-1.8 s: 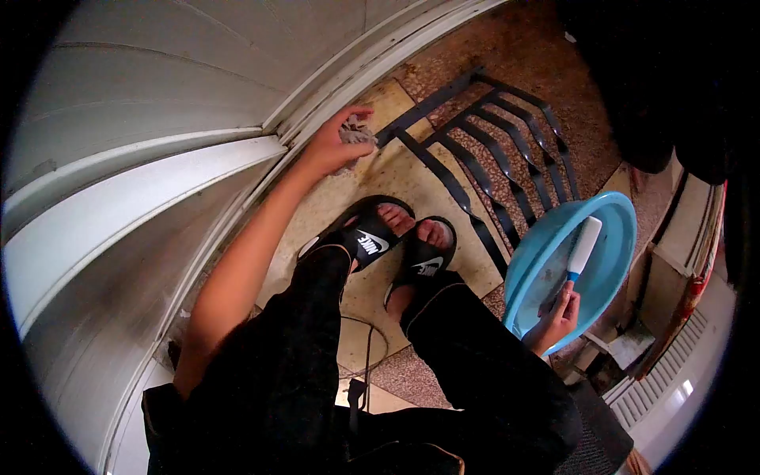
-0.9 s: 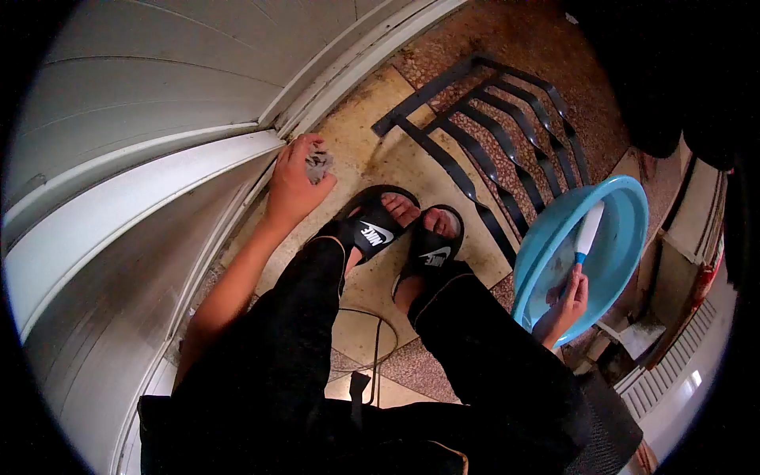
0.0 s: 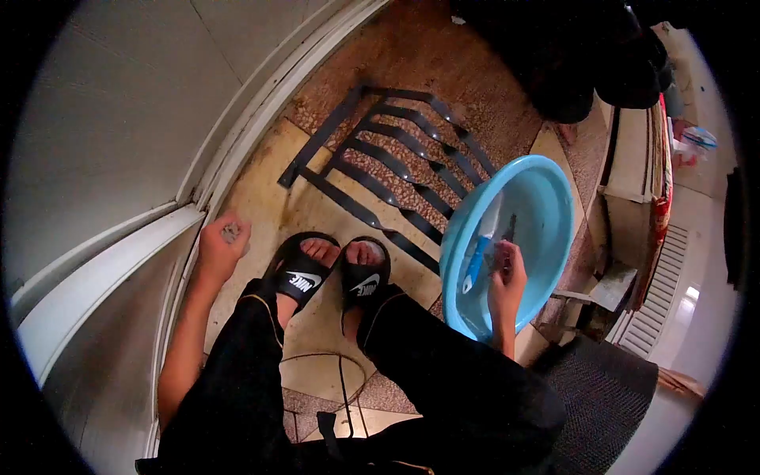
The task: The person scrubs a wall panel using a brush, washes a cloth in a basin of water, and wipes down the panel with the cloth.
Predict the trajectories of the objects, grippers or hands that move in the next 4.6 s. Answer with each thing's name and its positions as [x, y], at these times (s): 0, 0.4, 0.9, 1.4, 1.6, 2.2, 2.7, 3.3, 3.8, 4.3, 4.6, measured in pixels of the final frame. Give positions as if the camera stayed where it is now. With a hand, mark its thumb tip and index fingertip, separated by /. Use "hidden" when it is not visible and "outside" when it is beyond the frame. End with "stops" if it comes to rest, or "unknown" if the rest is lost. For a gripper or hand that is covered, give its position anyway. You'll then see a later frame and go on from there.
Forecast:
grey cleaning cloth: [230, 233] [227, 216] [238, 226] [247, 319] hidden hidden hidden hidden hidden hidden hidden
left hand: [246, 224]/[237, 231] [246, 211]/[237, 212] [253, 224]/[245, 220] [319, 341]/[275, 286] unknown
right hand: [495, 261]/[498, 247] [500, 254]/[500, 238] [531, 251]/[536, 264] [528, 281]/[563, 256] [646, 446]/[697, 374] unknown

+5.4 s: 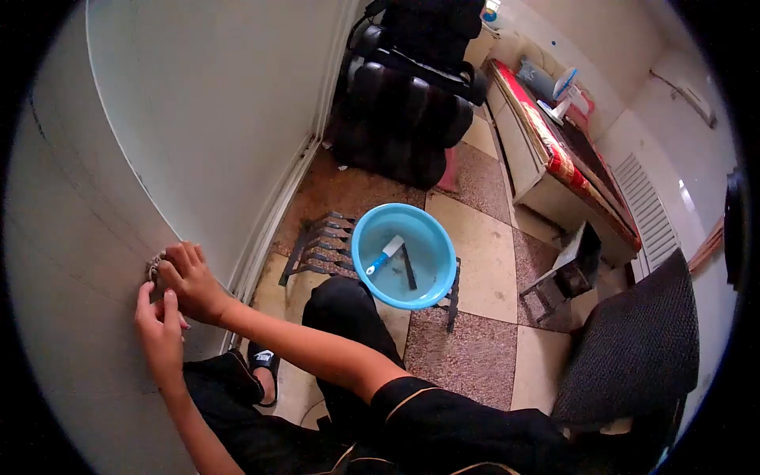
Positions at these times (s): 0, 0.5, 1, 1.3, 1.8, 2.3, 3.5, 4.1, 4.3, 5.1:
grey cleaning cloth: [156, 267] [154, 260] [155, 256] [143, 234] [133, 233] [128, 231] [143, 248] hidden hidden [140, 255]
left hand: [166, 289]/[155, 277] [140, 276]/[149, 269] [152, 276]/[152, 264] [153, 273]/[134, 249] [146, 279]/[134, 245] [130, 279]/[118, 262] [186, 290]/[151, 256] [160, 286]/[135, 263] [169, 283]/[140, 263] [185, 281]/[149, 254]
right hand: [162, 284]/[160, 263] [155, 276]/[156, 256] [159, 272]/[160, 250] [149, 243]/[152, 225] [140, 257]/[139, 238] [135, 254]/[135, 227] [141, 258]/[147, 240] [136, 258]/[133, 226] [143, 260]/[137, 234] [151, 266]/[153, 246]

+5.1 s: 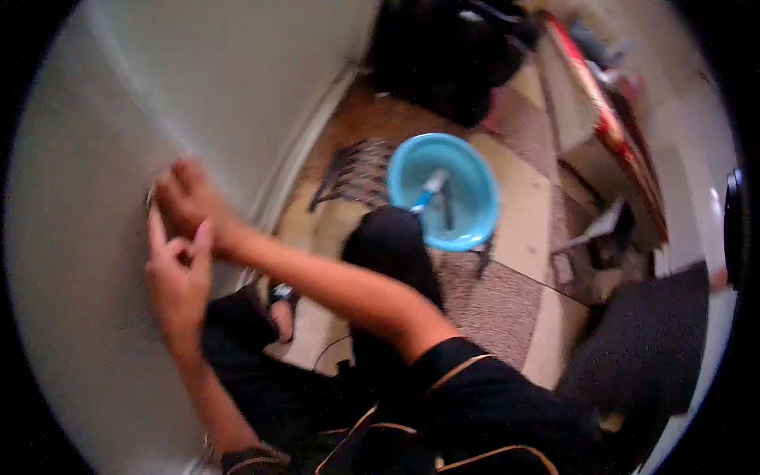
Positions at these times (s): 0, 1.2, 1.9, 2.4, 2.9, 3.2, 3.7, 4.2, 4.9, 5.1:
grey cleaning cloth: [152, 199] [115, 222] [28, 237] hidden hidden hidden [126, 443] outside [176, 470] outside
left hand: [205, 227]/[162, 198] [175, 263]/[114, 242] [156, 297]/[157, 286] [193, 267]/[190, 253] [182, 251]/[184, 240] [148, 295]/[152, 284] [127, 451]/[115, 422] outside outside/[170, 460] outside/[165, 473]
right hand: [165, 211]/[168, 187] [114, 232]/[108, 208] [37, 267]/[20, 241] unknown

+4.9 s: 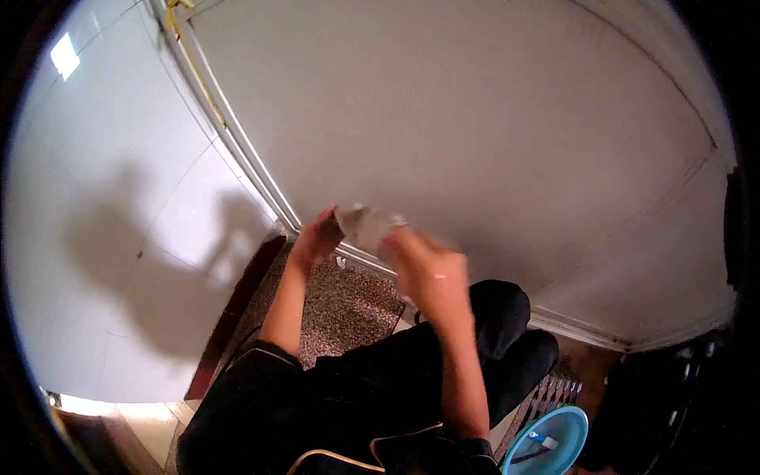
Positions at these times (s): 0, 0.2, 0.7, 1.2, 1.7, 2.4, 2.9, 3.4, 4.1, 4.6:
grey cleaning cloth: [370, 228] [390, 251] [427, 274] [395, 275] [385, 315] [404, 281] [306, 200] [256, 56] [474, 68] [287, 37]
left hand: [328, 210]/[348, 209] [346, 213]/[366, 212] [421, 291]/[433, 262] [367, 303]/[381, 242] [355, 311]/[393, 298] [412, 300]/[422, 292] [312, 184]/[315, 172] [281, 42]/[276, 38] [399, 85]/[401, 66] [324, 41]/[313, 24]
right hand: [398, 258]/[392, 243] [465, 242]/[466, 225] [468, 229]/[467, 221] [449, 243]/[452, 244] [449, 323]/[462, 310] [466, 213]/[472, 213] [486, 214]/[477, 215] [461, 272]/[457, 276] [433, 279]/[437, 286] [437, 300]/[446, 304]

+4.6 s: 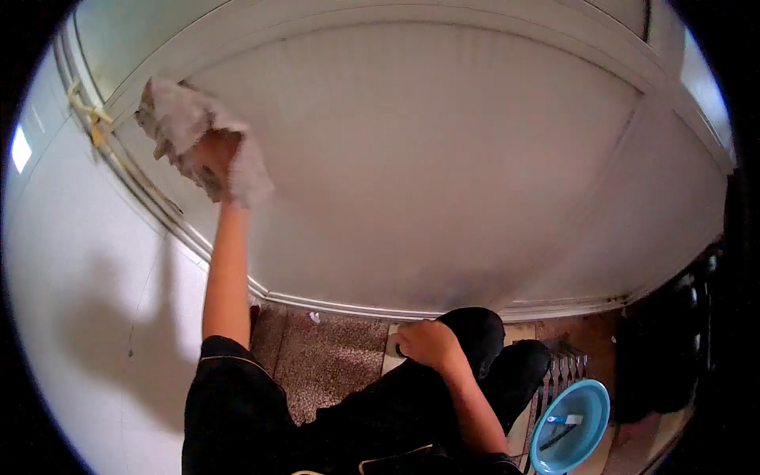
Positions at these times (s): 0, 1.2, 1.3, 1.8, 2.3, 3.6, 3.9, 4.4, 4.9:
grey cleaning cloth: [196, 137] [184, 167] [178, 199] [310, 191] [496, 234] [396, 251] [259, 250] [433, 288] [385, 282]
left hand: [228, 131]/[215, 116] [198, 173]/[189, 167] [189, 189]/[182, 185] [366, 204]/[352, 184] [458, 245]/[465, 226] [383, 264]/[389, 243] [295, 232]/[280, 219] [460, 282]/[460, 260] [392, 254]/[388, 231]
right hand: [396, 337]/[407, 338] [408, 334]/[417, 334] [407, 333]/[416, 335] [409, 332]/[418, 336] [403, 322]/[412, 326] [404, 329]/[413, 332] [409, 331]/[415, 334] [423, 326]/[429, 336] [429, 339]/[438, 349]

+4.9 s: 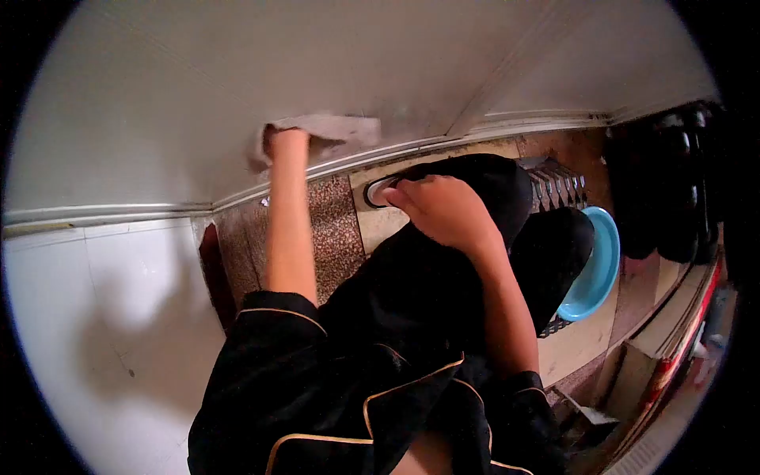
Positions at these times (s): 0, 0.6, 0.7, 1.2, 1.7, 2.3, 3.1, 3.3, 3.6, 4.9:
grey cleaning cloth: [311, 135] [355, 62] [397, 87] [234, 172] [143, 204] [263, 190] [441, 141] [433, 132] [452, 137] [657, 289]
left hand: [307, 96]/[288, 69] [383, 70]/[410, 44] [398, 99]/[428, 81] [256, 163]/[268, 154] [197, 186]/[194, 183] [285, 165]/[280, 164] [431, 126]/[443, 128] [423, 108]/[441, 111] [429, 99]/[453, 100] [641, 264]/[643, 253]
right hand: [396, 192]/[413, 200] [415, 214]/[419, 217] [411, 214]/[415, 216] [404, 216]/[408, 218] [392, 216]/[396, 215] [430, 208]/[431, 204] [440, 213]/[442, 210] [436, 234]/[437, 233] [510, 200]/[509, 208] [678, 314]/[678, 309]

